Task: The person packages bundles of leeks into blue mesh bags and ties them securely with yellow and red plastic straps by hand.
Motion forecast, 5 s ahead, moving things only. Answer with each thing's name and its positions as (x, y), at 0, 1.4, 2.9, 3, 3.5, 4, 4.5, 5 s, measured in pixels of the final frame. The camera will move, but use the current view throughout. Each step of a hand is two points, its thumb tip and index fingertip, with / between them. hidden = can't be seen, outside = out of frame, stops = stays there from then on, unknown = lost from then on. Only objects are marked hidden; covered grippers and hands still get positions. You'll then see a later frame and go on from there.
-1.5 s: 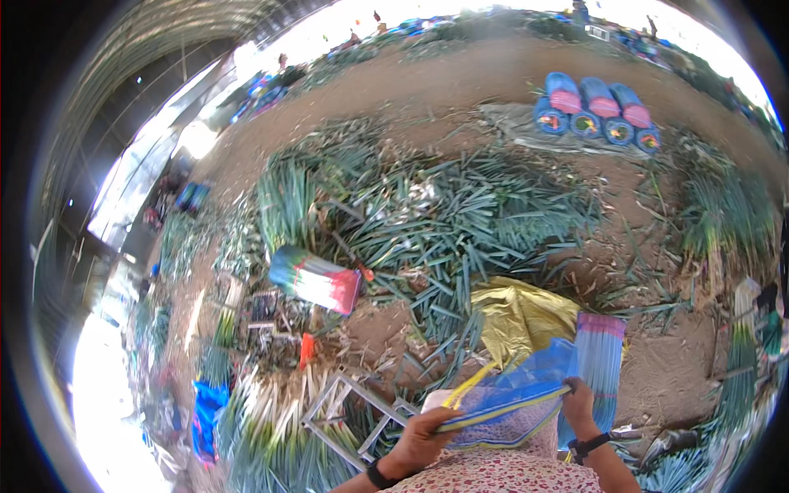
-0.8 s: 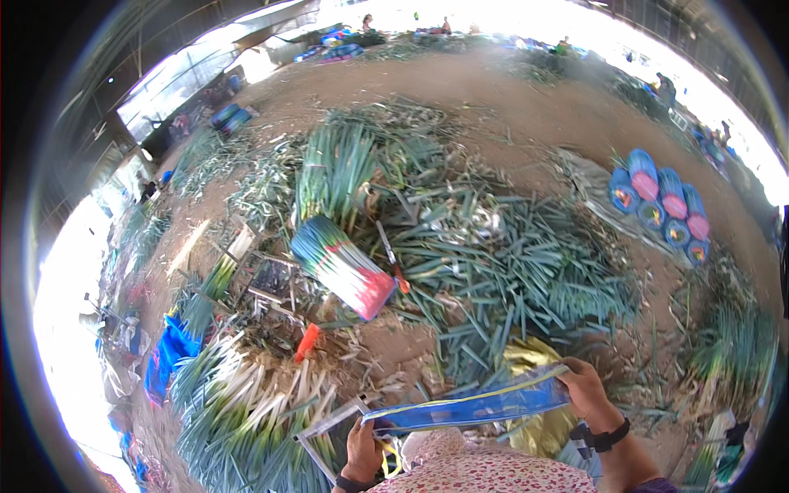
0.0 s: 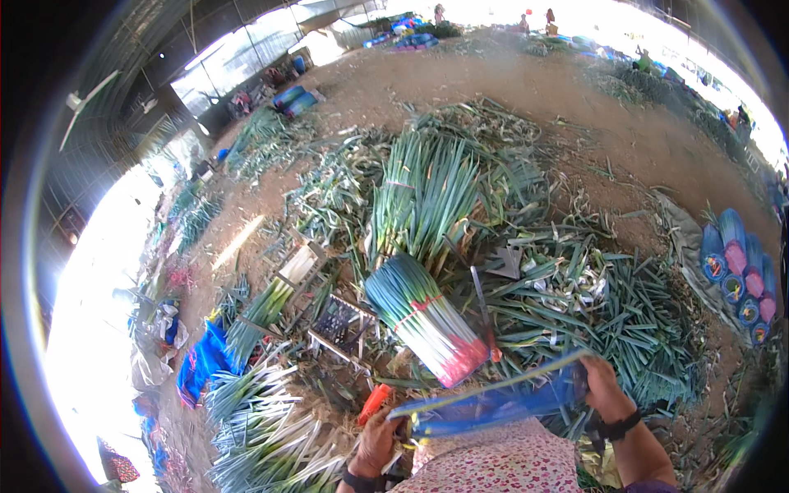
blue mesh bag with yellow drawstring: (493, 402) (518, 356) (499, 383) (495, 362) (498, 361) (496, 354) (494, 361) (503, 365)
tied leek bundle with red plastic cap: (425, 320) (425, 320) (443, 350) (441, 334) (448, 331) (442, 327) (446, 334) (469, 340)
left hand: (402, 428)/(406, 413) (486, 311)/(486, 310) (479, 353)/(474, 355) (472, 337)/(470, 336) (472, 324)/(472, 326) (472, 322)/(470, 322) (477, 324)/(475, 327) (486, 322)/(484, 322)
right hand: (582, 361)/(574, 364) (452, 432)/(454, 429) (440, 383)/(442, 382) (432, 367)/(433, 373) (423, 378)/(422, 372) (430, 386)/(429, 383) (413, 368)/(416, 368) (430, 371)/(431, 371)

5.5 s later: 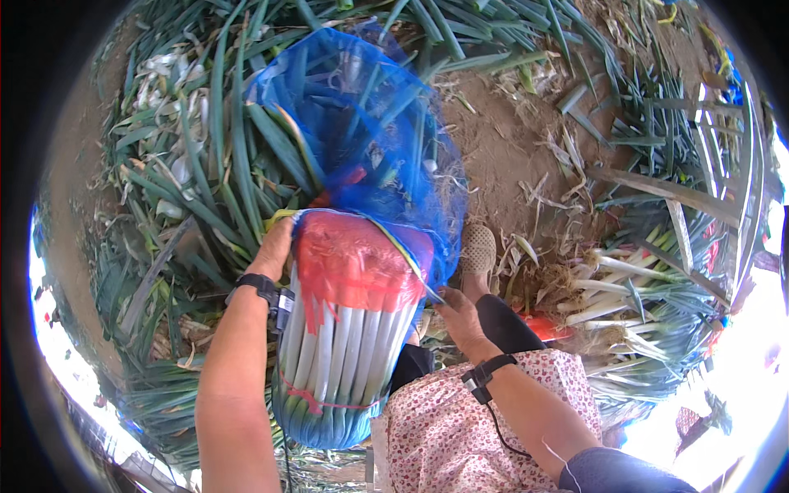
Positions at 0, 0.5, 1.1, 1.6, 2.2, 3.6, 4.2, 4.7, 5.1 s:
blue mesh bag with yellow drawstring: (364, 142) (374, 146) (348, 143) (358, 147) (355, 155) (423, 126) (381, 167) (379, 204) (396, 221)
tied leek bundle with red plastic cap: (345, 330) (369, 333) (353, 350) (364, 336) stops
left hand: (291, 215)/(306, 219) (325, 257)/(322, 249) (323, 267)/(328, 265) (355, 241)/(357, 227) (327, 272)/(310, 255) (324, 275)/(316, 260) (313, 269)/(315, 267) (342, 324)/(331, 313) (322, 367)/(313, 362)
right hand: (436, 304)/(436, 290) (468, 322)/(475, 296) (378, 231)/(382, 225) (370, 262)/(364, 249) (407, 261)/(408, 244) (448, 282)/(449, 279) (450, 324)/(452, 319) (440, 357)/(440, 345) (433, 378)/(431, 370)

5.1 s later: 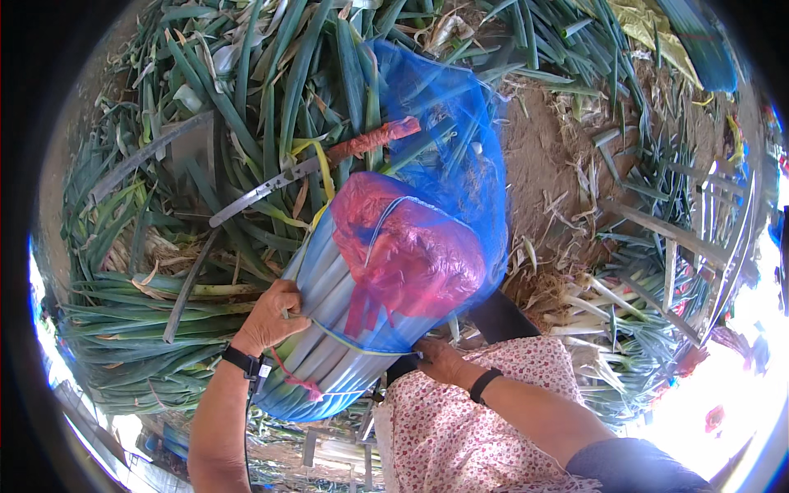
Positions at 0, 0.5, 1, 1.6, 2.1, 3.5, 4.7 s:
blue mesh bag with yellow drawstring: (425, 185) (426, 181) (405, 191) (420, 229) (389, 209) (386, 241) (376, 238)
left hand: (304, 324)/(294, 316) (304, 241)/(304, 228) (300, 229)/(302, 229) (301, 259)/(307, 249) (279, 290)/(279, 266) (292, 245)/(289, 249) (291, 237)/(290, 239)
right hand: (417, 360)/(414, 352) (431, 285)/(428, 275) (424, 258)/(427, 250) (403, 339)/(399, 327) (418, 320)/(422, 307) (405, 341)/(405, 339) (438, 268)/(434, 268)

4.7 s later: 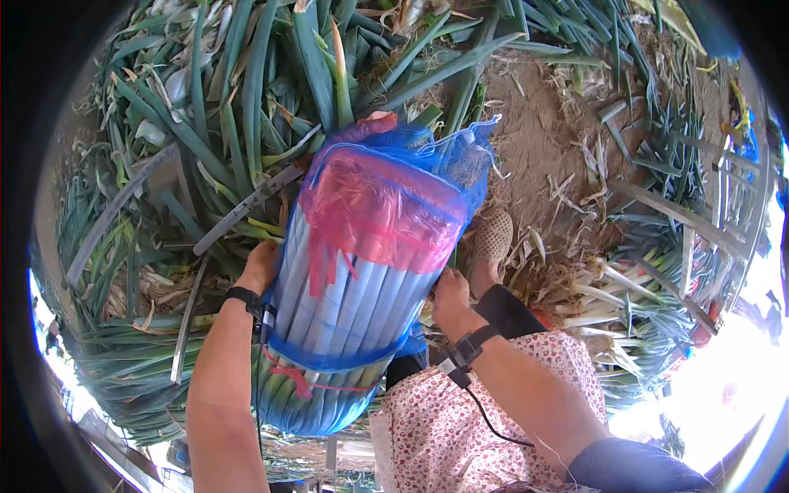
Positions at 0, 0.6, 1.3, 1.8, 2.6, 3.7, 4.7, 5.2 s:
blue mesh bag with yellow drawstring: (370, 240) (373, 272) (369, 234) (393, 225) (364, 245) (362, 267) (389, 224) (353, 225)
tied leek bundle with red plastic cap: (351, 296) (351, 296) (351, 296) (351, 296) (351, 296) (351, 296) (305, 318) (291, 355)
left hand: (281, 250)/(281, 251) (308, 426)/(302, 427) (259, 262)/(258, 269) (291, 253)/(289, 262) (309, 332)/(302, 343) (324, 367)/(313, 374) (349, 424)/(342, 420) (302, 403)/(309, 386)
right hand: (439, 266)/(435, 266) (436, 260)/(438, 259) (443, 250)/(439, 247) (445, 237)/(443, 229) (420, 242)/(416, 236) (417, 274)/(418, 266) (414, 344)/(415, 340) (370, 329)/(388, 334)

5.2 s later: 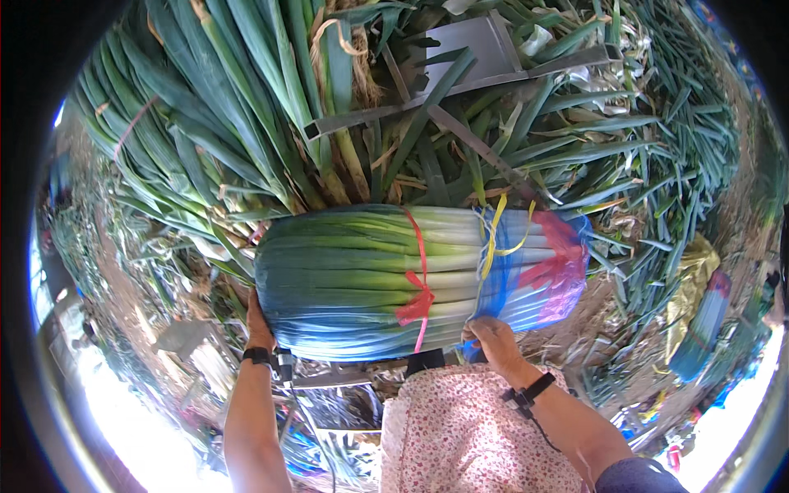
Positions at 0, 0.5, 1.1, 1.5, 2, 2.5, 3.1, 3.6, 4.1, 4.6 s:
blue mesh bag with yellow drawstring: (533, 271) (537, 273) (565, 250) (600, 248) (590, 261) (590, 259) (608, 285) (594, 281) stops
tied leek bundle with red plastic cap: (413, 281) (441, 290) (574, 364) (609, 369) (616, 359) stops
left hand: (252, 292)/(271, 285) (257, 327)/(274, 316) outside (622, 432)/(603, 390) (597, 431)/(589, 411) (539, 322)/(536, 323) (560, 390)/(561, 391) (569, 237)/(560, 229) (547, 380)/(543, 371) (544, 362)/(544, 363)
right hand: (473, 324)/(467, 336) (505, 330)/(503, 319) (589, 318)/(584, 311) (625, 364)/(618, 355) (646, 306)/(642, 303) (646, 281)/(641, 278) (662, 316)/(657, 306) (658, 319)/(652, 313) (656, 311)/(651, 304) (639, 311)/(636, 302)

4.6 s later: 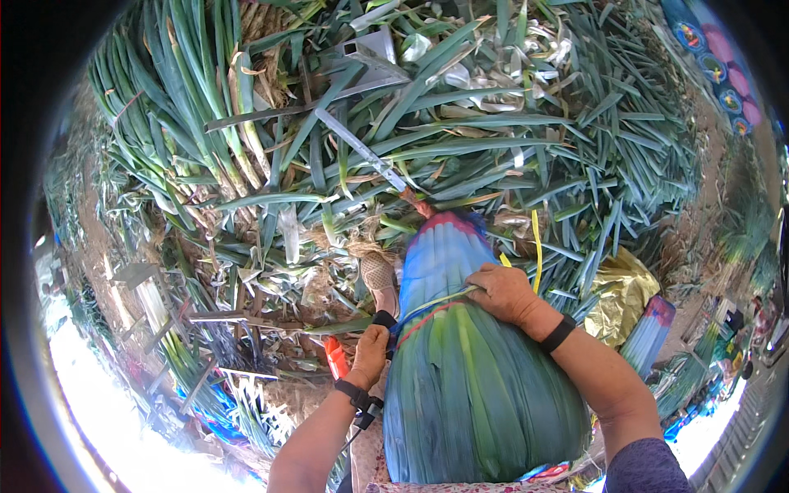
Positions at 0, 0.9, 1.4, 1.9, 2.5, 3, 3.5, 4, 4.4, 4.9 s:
blue mesh bag with yellow drawstring: (441, 261) (438, 267) (459, 264) (455, 249) (464, 252) (469, 251) (489, 251) (482, 266) (499, 291) (480, 280)
tied leek bundle with red plastic cap: (469, 351) (469, 351) (475, 351) (459, 348) (452, 354) (450, 350) (467, 357) (475, 363) (483, 383) (468, 365)
left hand: (385, 332)/(388, 334) (389, 353)/(387, 341) (393, 358)/(387, 355) (364, 361)/(361, 360) (356, 341)/(355, 334) (387, 280)/(390, 274) (379, 327)/(383, 325) (368, 380)/(365, 377) (480, 394)/(494, 362) (392, 331)/(391, 317)
right hand: (471, 295)/(475, 287) (474, 290)/(464, 275) (532, 333)/(533, 325) (529, 333)/(534, 332) (526, 326)/(527, 322) (500, 378)/(499, 376) (544, 337)/(539, 334) (543, 340)/(546, 326) (499, 360)/(498, 355) (518, 347)/(517, 341)

